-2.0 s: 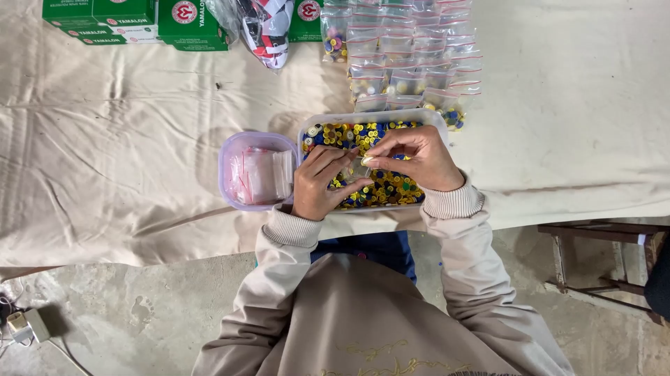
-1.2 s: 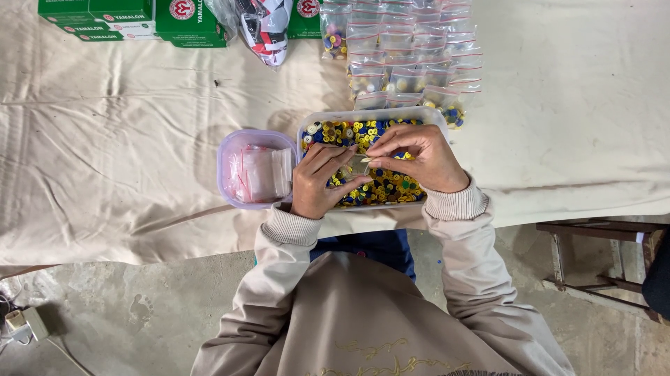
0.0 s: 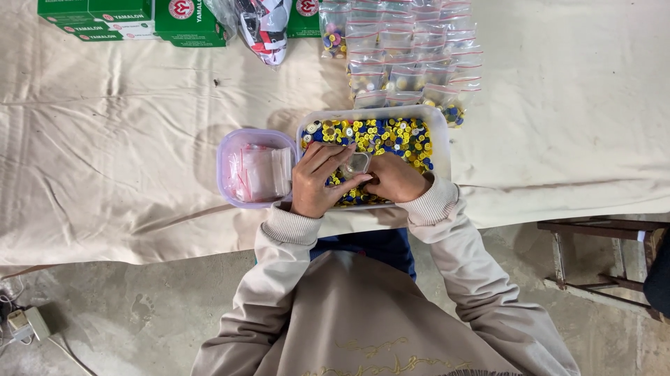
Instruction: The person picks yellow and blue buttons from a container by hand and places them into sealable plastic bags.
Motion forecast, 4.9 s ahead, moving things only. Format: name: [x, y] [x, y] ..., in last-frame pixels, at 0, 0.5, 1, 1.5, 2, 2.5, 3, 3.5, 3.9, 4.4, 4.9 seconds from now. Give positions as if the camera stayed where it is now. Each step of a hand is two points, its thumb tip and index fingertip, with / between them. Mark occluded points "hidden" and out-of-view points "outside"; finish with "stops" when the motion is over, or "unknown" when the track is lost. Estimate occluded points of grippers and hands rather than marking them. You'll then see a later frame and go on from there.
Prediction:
pinch of buttons: hidden [381, 155] [366, 158] [366, 159] [363, 158] [356, 155] hidden hidden hidden hidden hidden
pinch of buttons: hidden hidden hidden hidden hidden hidden hidden hidden [376, 148] [360, 155] hidden
right hand: [361, 181]/[365, 179] [384, 157]/[382, 151] [371, 161]/[365, 152] [370, 161]/[363, 154] [367, 158]/[361, 151] [357, 156]/[356, 148] [361, 179]/[364, 177] [355, 193]/[363, 185] [378, 153]/[377, 145] [365, 155]/[361, 148] [378, 142]/[373, 133]

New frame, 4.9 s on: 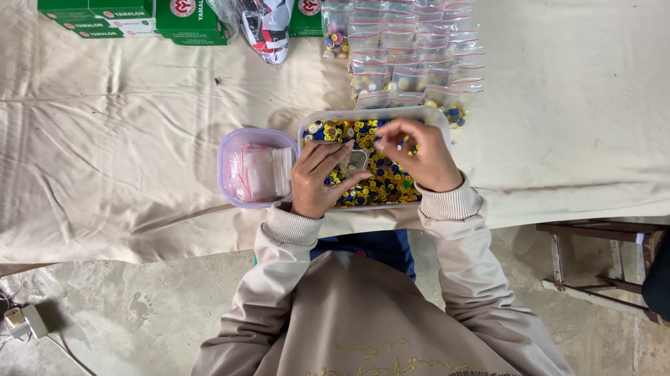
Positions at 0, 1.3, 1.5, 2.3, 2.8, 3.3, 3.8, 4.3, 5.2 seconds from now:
right hand: [380, 143]/[375, 133] [379, 157]/[376, 148] [370, 159]/[367, 146] [367, 156]/[365, 145] [375, 146]/[374, 139] [374, 187]/[378, 180] [361, 196]/[368, 189] [374, 175]/[372, 173] [365, 164]/[366, 149]

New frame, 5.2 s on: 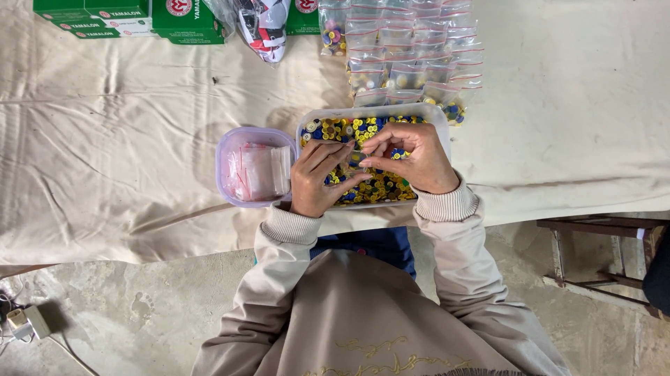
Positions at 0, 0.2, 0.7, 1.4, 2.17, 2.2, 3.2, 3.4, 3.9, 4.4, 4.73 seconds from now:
left hand: [366, 168]/[352, 145] [367, 169]/[352, 145] [362, 165]/[347, 143] [362, 164]/[346, 141] [366, 169]/[351, 147] [367, 169]/[350, 147] [365, 169]/[352, 147] [366, 167]/[350, 147] [365, 168]/[350, 146] [363, 163]/[347, 139] [359, 160]/[340, 134]
right hand: [363, 162]/[364, 147] [361, 157]/[363, 142] [372, 148]/[370, 145] [357, 177]/[361, 177] [373, 161]/[368, 148] [372, 161]/[367, 148] [361, 154]/[361, 145] [359, 155]/[358, 145] [367, 150]/[360, 138] [375, 138]/[371, 125] [363, 168]/[360, 155]

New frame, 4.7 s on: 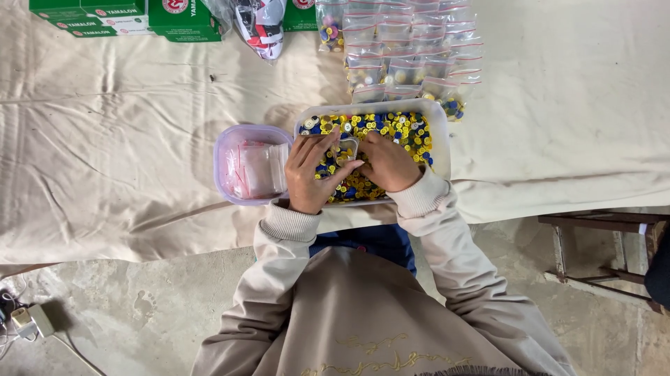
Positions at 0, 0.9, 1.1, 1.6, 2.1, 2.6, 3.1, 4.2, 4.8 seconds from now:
small clear zip bag: [345, 151] [351, 157] [353, 159] [353, 160] [353, 157] [352, 158] [352, 158] [350, 156] [362, 147]
left hand: [356, 157]/[337, 131] [362, 165]/[345, 135] [363, 166]/[345, 133] [362, 167]/[346, 133] [360, 165]/[344, 135] [361, 165]/[344, 136] [361, 165]/[344, 136] [361, 164]/[343, 132] [366, 169]/[367, 143]
right hand: [362, 165]/[359, 152] [376, 150]/[377, 142] [364, 153]/[363, 144] [360, 155]/[367, 147] [371, 150]/[371, 146] [360, 165]/[367, 162] [365, 171]/[367, 170] [361, 186]/[357, 126] [365, 164]/[364, 143]

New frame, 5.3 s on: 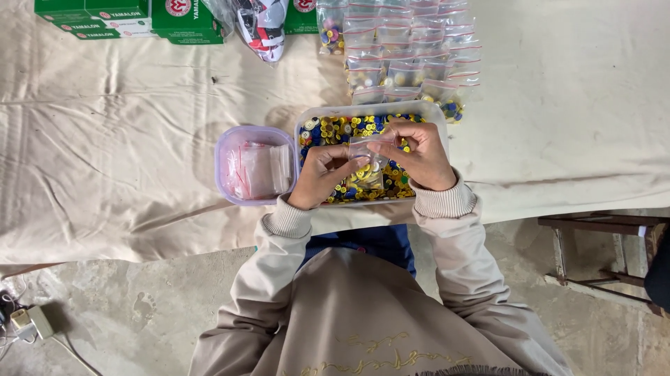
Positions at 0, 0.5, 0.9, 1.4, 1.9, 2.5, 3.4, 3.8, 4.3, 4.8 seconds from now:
small clear zip bag: [367, 161] [369, 162] [364, 158] [325, 39] [331, 40] stops
small clear zip bag: hidden hidden hidden hidden hidden hidden [330, 134] [354, 141] [367, 162] [368, 164]
left hand: [364, 155]/[369, 170] [367, 148]/[367, 166] [366, 158]/[367, 161] [316, 37]/[318, 37] [321, 59]/[319, 49] [272, 104]/[266, 106] [332, 148]/[331, 146] [352, 154]/[309, 130] [376, 170]/[370, 139] [376, 171]/[369, 138]
right hand: [371, 148]/[374, 150] [369, 137]/[370, 150] [370, 140]/[370, 149] [394, 164]/[392, 165] [390, 177]/[391, 174] [388, 174]/[388, 174] [362, 176]/[359, 163] [381, 158]/[381, 157] [379, 162]/[375, 147] [368, 163]/[367, 161]

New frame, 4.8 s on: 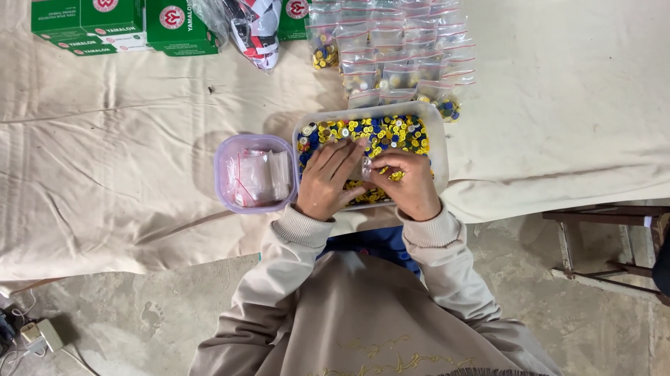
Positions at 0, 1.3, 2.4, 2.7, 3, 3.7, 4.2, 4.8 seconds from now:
small clear zip bag: [365, 167] [378, 166] [328, 155] [330, 156] [335, 159] [347, 168] [347, 168] [342, 162]
left hand: [374, 174]/[365, 142] [351, 182]/[352, 150] [347, 159]/[321, 132] [348, 160]/[323, 133] [353, 166]/[329, 136] [361, 175]/[344, 145] [361, 175]/[343, 146] [357, 173]/[338, 143]
right hand: [366, 167]/[365, 165] [402, 174]/[402, 160] [338, 182]/[343, 175] [332, 190]/[340, 187] [353, 171]/[352, 167] [350, 158]/[357, 151] [350, 163]/[358, 155] [358, 154]/[363, 137]

